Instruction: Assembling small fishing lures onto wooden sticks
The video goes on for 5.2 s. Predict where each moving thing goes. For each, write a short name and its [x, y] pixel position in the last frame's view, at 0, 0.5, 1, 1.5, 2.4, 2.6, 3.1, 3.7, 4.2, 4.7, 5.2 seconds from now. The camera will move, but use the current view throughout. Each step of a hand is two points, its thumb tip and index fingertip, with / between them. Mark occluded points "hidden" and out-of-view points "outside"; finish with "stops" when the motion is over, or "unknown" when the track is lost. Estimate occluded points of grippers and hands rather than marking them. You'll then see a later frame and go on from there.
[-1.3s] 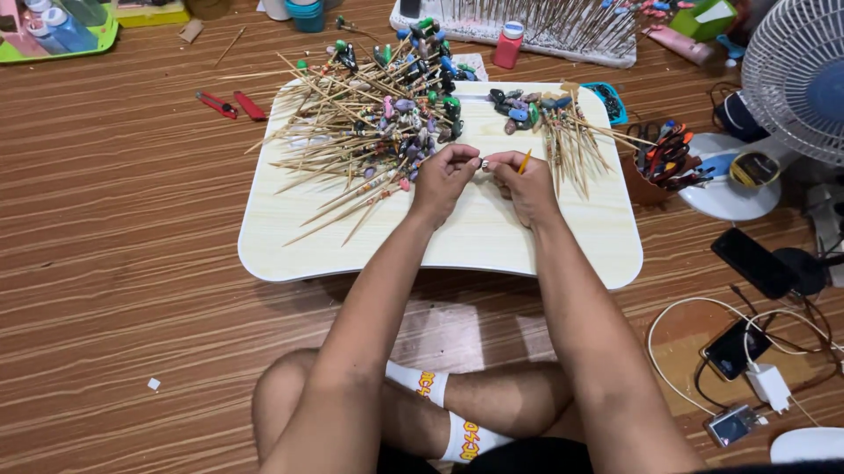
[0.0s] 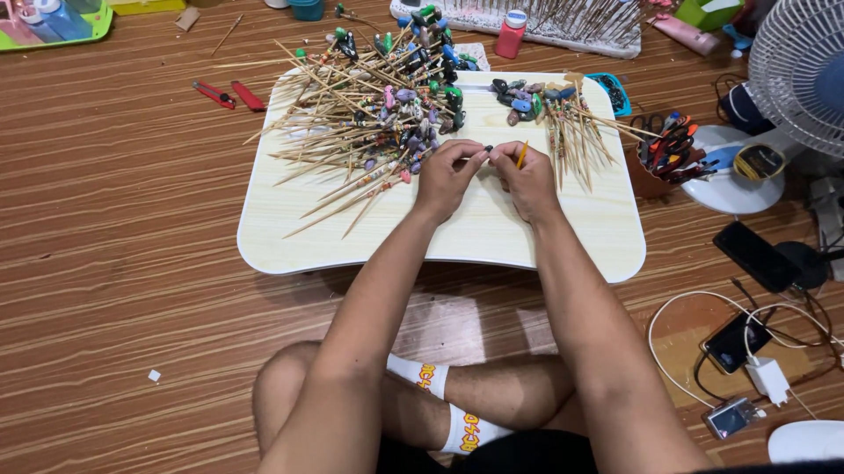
small black fishing lure: [488, 150] [487, 146] [491, 146] [489, 146] [489, 148] [488, 144] [518, 132] [536, 140] stops
thin yellow craft knife: [522, 155] [522, 151] [525, 154] [522, 153] [524, 152] [520, 155] [546, 147] [486, 132] [488, 125] [494, 134] [501, 142]
wooden stick with green lure: hidden hidden hidden hidden hidden hidden hidden hidden [452, 101] [482, 109] [485, 117]
left hand: [485, 156]/[482, 152] [488, 156]/[481, 137] [486, 154]/[487, 143] [489, 161]/[485, 140] [490, 162]/[487, 146] [482, 154]/[481, 140] [465, 141]/[464, 139] [443, 139]/[447, 141] [450, 143]/[451, 144] [462, 141]/[453, 119] [474, 153]/[481, 151]
right hand: [492, 153]/[493, 155] [497, 149]/[494, 150] [496, 149]/[497, 142] [500, 146]/[495, 143] [500, 147]/[499, 143] [490, 151]/[491, 139] [522, 133]/[528, 127] [459, 137]/[470, 120] [466, 124]/[467, 122] [545, 106]/[544, 110] [490, 135]/[477, 145]

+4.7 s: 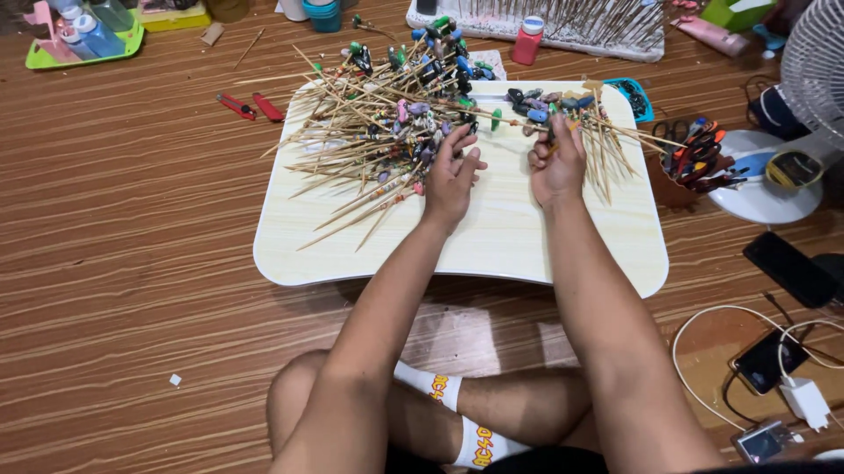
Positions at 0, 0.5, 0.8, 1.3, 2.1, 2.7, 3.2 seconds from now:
thin yellow craft knife: [509, 143] [516, 152] [518, 153] [522, 155] [542, 145] [515, 142] [499, 158]
wooden stick with gray lure: [498, 120] [498, 118] [495, 108] [499, 103] [508, 103] [529, 110] [532, 107]
left hand: [476, 151]/[467, 129] [488, 163]/[495, 161] [499, 170]/[500, 147] [490, 167]/[494, 153] [486, 158]/[484, 141] stops
right hand: [560, 115]/[560, 119] [504, 145]/[491, 155] [507, 140]/[494, 166] [500, 151]/[500, 143] [540, 153]/[540, 145] [515, 157]/[508, 136] [494, 163]/[496, 156]

